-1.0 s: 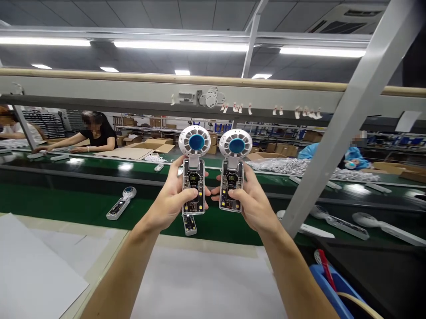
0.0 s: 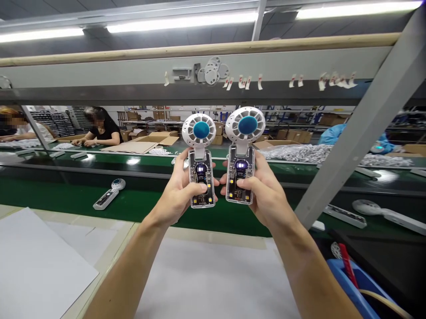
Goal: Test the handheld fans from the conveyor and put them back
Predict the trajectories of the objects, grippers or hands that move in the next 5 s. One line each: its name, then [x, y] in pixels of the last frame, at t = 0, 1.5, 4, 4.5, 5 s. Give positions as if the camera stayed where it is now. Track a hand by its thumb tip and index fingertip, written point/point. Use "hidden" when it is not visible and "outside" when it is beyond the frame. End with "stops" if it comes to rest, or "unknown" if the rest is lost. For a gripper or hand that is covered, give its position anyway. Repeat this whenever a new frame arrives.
white handheld fan with blue hub: [200, 161] [191, 158] [174, 191] [160, 197] [105, 200]
white handheld fan with blue hub: [242, 155] [253, 153] [267, 182] [267, 183] [254, 190]
white handheld fan with blue hub: hidden hidden [205, 208] [205, 208] [189, 204]
left hand: [211, 182]/[195, 147] [202, 171]/[190, 146] [173, 180]/[169, 183] [159, 191]/[148, 190] [185, 196]/[172, 201]
right hand: [234, 178]/[238, 144] [248, 169]/[251, 142] [246, 171]/[251, 172] [247, 171]/[252, 171] [230, 184]/[231, 175]

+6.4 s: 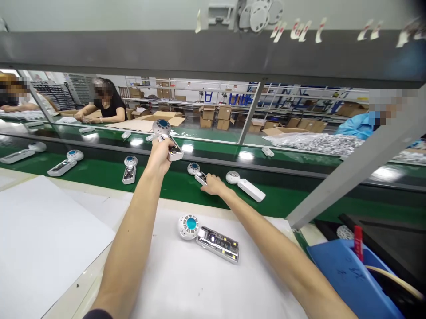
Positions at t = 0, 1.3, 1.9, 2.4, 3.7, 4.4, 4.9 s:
white handheld fan with blue hub: [208, 237] [208, 237] [208, 237] [208, 237] [208, 237] [208, 237] [211, 246]
white handheld fan with blue hub: [166, 140] hidden hidden hidden [203, 152] [183, 176] [183, 176]
white handheld fan with blue hub: [200, 176] [280, 120] [285, 119] [286, 117] hidden [224, 183] [186, 194]
white handheld fan with blue hub: [245, 186] [245, 186] [245, 186] [245, 186] [245, 186] [245, 186] [141, 166]
left hand: [173, 144]/[166, 137] [223, 148]/[206, 111] [232, 153]/[210, 114] [234, 147]/[213, 118] [211, 154]/[203, 150] [175, 168]/[166, 165] [156, 153]/[152, 155]
right hand: [200, 185]/[202, 179] [256, 153]/[255, 131] [258, 157]/[254, 129] [264, 149]/[258, 128] unknown

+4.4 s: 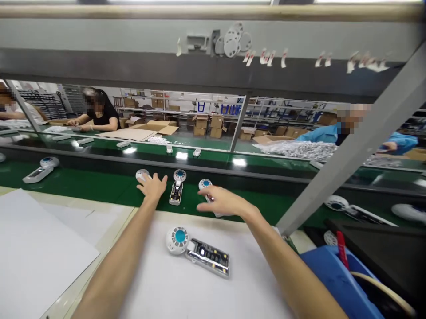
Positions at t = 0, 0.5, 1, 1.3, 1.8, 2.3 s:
white handheld fan with blue hub: [198, 251] [199, 263] [226, 195] [251, 169] stops
white handheld fan with blue hub: [210, 196] [166, 209] stops
white handheld fan with blue hub: [144, 180] [135, 179] [124, 139] [193, 150] [221, 151] [212, 156]
left hand: [165, 179]/[156, 176] [145, 164]/[142, 166] [139, 147]/[135, 136] [217, 171]/[197, 142] [236, 189]/[220, 149] [239, 176]/[217, 145]
right hand: [196, 211]/[198, 199] [181, 265]/[170, 245] [229, 175]/[241, 166] [258, 141]/[269, 135] [257, 138]/[272, 133] [258, 135]/[272, 132]

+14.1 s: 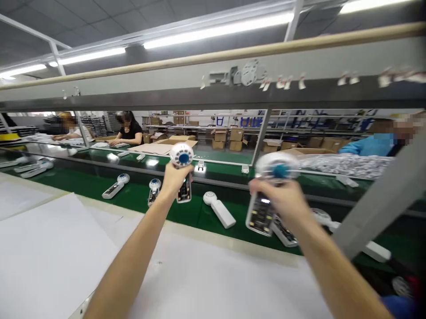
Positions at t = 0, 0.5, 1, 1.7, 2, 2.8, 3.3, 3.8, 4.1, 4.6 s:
white handheld fan with blue hub: [270, 193] [243, 210] [230, 213] stops
white handheld fan with blue hub: [182, 172] [188, 198] [175, 199] stops
white handheld fan with blue hub: [220, 210] [220, 210] [206, 208] [252, 163] [245, 162] [238, 162] [237, 163] [238, 163] [236, 164] [190, 172]
white handheld fan with blue hub: [282, 230] [282, 230] [266, 226] [300, 167] [290, 164] [281, 166] [281, 169] [283, 168] [282, 169] [280, 185]
left hand: [194, 166]/[190, 169] [189, 193]/[184, 188] [205, 198]/[202, 199] [225, 173]/[222, 168] [236, 180]/[230, 163] [244, 185]/[231, 155] [244, 192]/[230, 156] [244, 187]/[232, 158] [244, 186]/[233, 159] [208, 158]/[199, 163]
right hand: [241, 186]/[244, 186] [233, 202]/[237, 196] [245, 219]/[249, 220] [258, 188]/[256, 174] [266, 184]/[268, 161] [267, 191]/[269, 158] [269, 197]/[269, 156] [270, 189]/[270, 159] [271, 190]/[269, 159] unknown

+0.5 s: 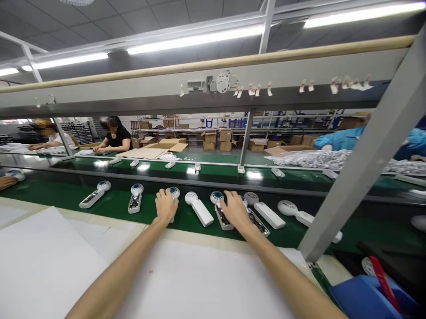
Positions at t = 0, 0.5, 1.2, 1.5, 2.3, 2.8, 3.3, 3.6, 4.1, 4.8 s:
white handheld fan with blue hub: [222, 211] [210, 215] stops
white handheld fan with blue hub: [172, 203] [159, 205] stops
white handheld fan with blue hub: [199, 209] [192, 211] [215, 169] [215, 167] [212, 166] [211, 167] [212, 167] [212, 168] [170, 178] [215, 205]
white handheld fan with blue hub: [254, 219] [239, 215] [243, 176] [251, 169] [251, 169] [253, 170] [254, 169] [254, 170] [251, 191] [249, 205]
left hand: [180, 196]/[174, 191] [195, 200]/[193, 202] [209, 175]/[207, 170] [218, 182]/[213, 165] [224, 186]/[213, 158] [224, 193]/[212, 159] [224, 188]/[214, 161] [224, 187]/[215, 161] [188, 163]/[181, 168] [223, 187]/[219, 187]
right hand: [223, 201]/[226, 195] [235, 218]/[238, 218] [242, 187]/[240, 173] [246, 183]/[249, 161] [246, 190]/[248, 159] [247, 196]/[247, 157] [248, 188]/[247, 160] [249, 189]/[248, 160] unknown

